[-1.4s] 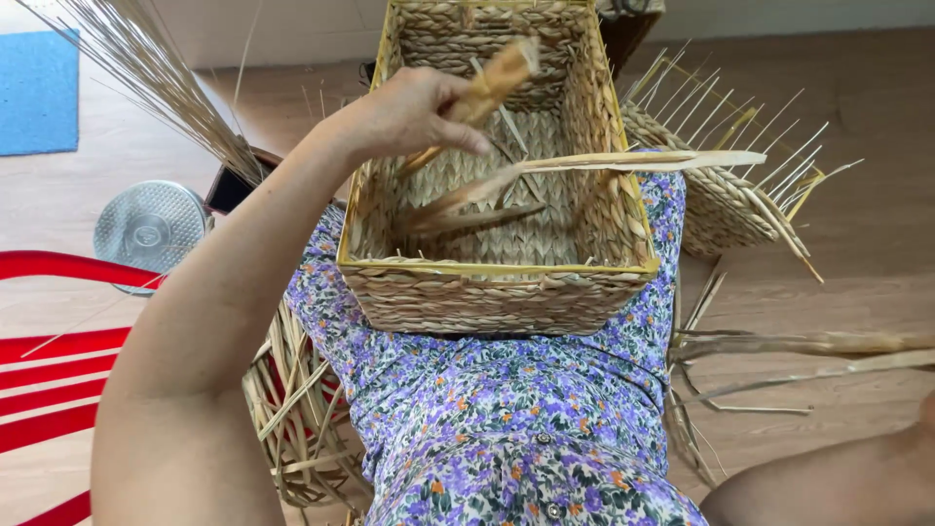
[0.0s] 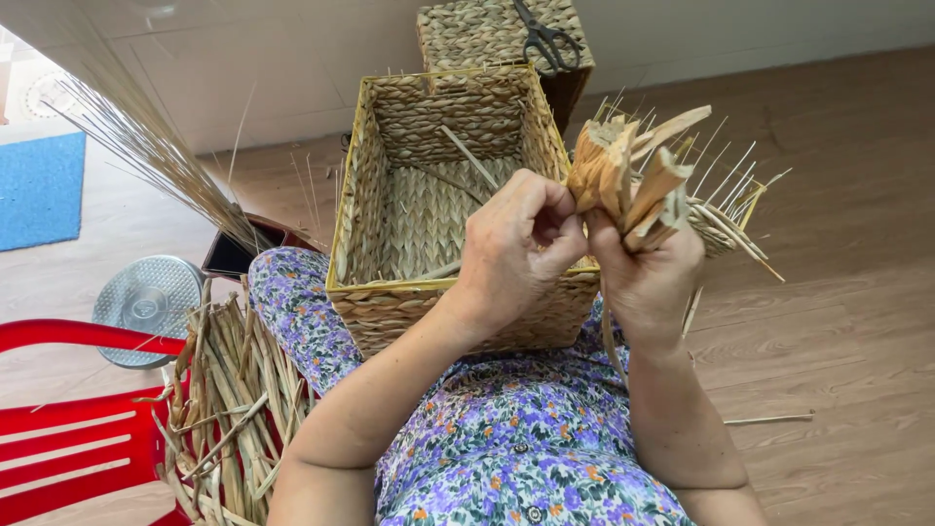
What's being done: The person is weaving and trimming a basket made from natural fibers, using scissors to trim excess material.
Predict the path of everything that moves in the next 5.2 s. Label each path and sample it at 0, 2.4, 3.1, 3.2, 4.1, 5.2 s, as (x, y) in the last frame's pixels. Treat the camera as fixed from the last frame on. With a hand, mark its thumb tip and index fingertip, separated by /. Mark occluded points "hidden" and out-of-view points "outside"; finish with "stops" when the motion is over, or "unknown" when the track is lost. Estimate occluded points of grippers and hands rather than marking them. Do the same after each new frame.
bundle of dried fiber strips: (631, 190) hidden (621, 201) (593, 186) (402, 240) (402, 259)
black metal scissors: (542, 35) (542, 35) (542, 35) (542, 35) (542, 35) (717, 55)
left hand: (577, 217)/(563, 211) (502, 113)/(531, 127) (682, 230)/(674, 214) (639, 176)/(645, 170) (210, 212)/(240, 212) (132, 221)/(169, 224)

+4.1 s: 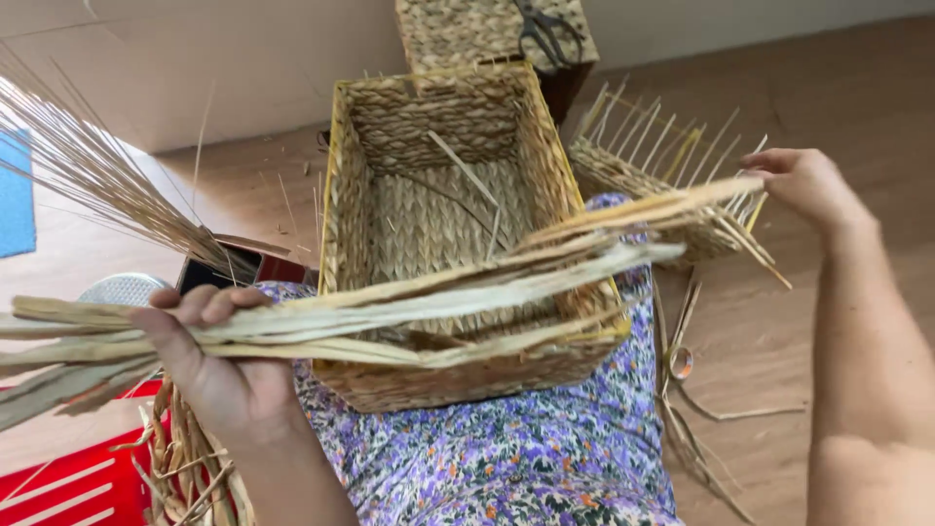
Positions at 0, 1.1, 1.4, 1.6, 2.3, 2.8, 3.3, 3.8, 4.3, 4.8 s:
bundle of dried fiber strips: (365, 310) (371, 314) (345, 267) (321, 243) (320, 364) (324, 364) (360, 341) (361, 342) (331, 299) (329, 334)
black metal scissors: (542, 28) (710, 119) (819, 306) (759, 409) (638, 449) (626, 417) (686, 469) (685, 460) (694, 448) (604, 424)
left hand: (132, 325)/(171, 314) (47, 337)/(92, 333) (19, 318)/(53, 322) outside/(16, 304) outside/(19, 453) outside (32, 382)/(74, 368) (22, 389)/(65, 378) outside outside
right hand: (744, 179)/(739, 164) (717, 112)/(722, 110) (786, 365)/(795, 310) (782, 457)/(722, 381) (676, 486)/(588, 414) (640, 447)/(584, 376) (684, 504)/(651, 425) (680, 503)/(647, 417) (712, 466)/(656, 402) (611, 430)/(556, 382)

